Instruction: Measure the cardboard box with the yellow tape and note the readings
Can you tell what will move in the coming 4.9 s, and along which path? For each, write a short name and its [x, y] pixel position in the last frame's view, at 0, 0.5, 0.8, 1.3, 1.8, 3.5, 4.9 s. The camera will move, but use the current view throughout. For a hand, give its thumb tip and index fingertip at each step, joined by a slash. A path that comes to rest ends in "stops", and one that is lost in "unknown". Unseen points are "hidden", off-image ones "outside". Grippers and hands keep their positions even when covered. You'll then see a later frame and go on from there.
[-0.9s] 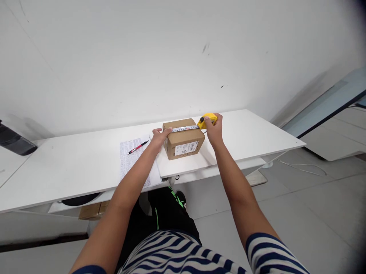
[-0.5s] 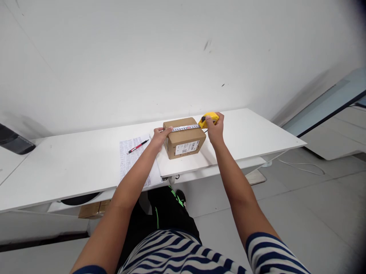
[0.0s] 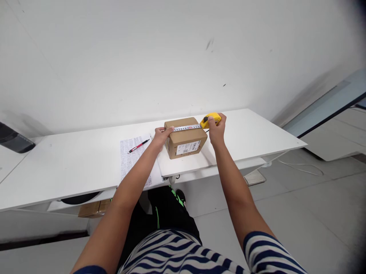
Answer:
yellow tape measure: [211, 119] [212, 119] [213, 120] [219, 144] [194, 162] [226, 163] [192, 157]
small cardboard box with shipping label: [185, 138] [185, 138] [185, 138] [185, 138] [185, 138] [186, 137] [169, 140]
left hand: [173, 126]/[165, 129] [173, 126]/[165, 129] [173, 126]/[165, 130] [173, 113]/[169, 120] [194, 119]/[184, 121] [203, 142]/[197, 125] [176, 158]/[170, 158]
right hand: [210, 117]/[215, 115] [210, 115]/[216, 114] [211, 115]/[216, 114] [204, 143]/[222, 131] [180, 163]/[195, 149] [210, 158]/[223, 155] [188, 167]/[191, 148]

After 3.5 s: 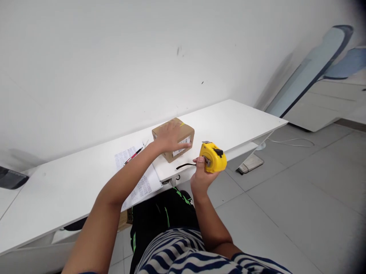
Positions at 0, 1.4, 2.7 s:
yellow tape measure: [213, 158] [178, 159] [180, 144]
small cardboard box with shipping label: [174, 140] [153, 148] [153, 148]
left hand: [191, 142]/[183, 126] [163, 164]/[160, 164] [138, 135]/[142, 146]
right hand: [198, 155]/[210, 150] [175, 170]/[177, 151] [171, 164]/[183, 136]

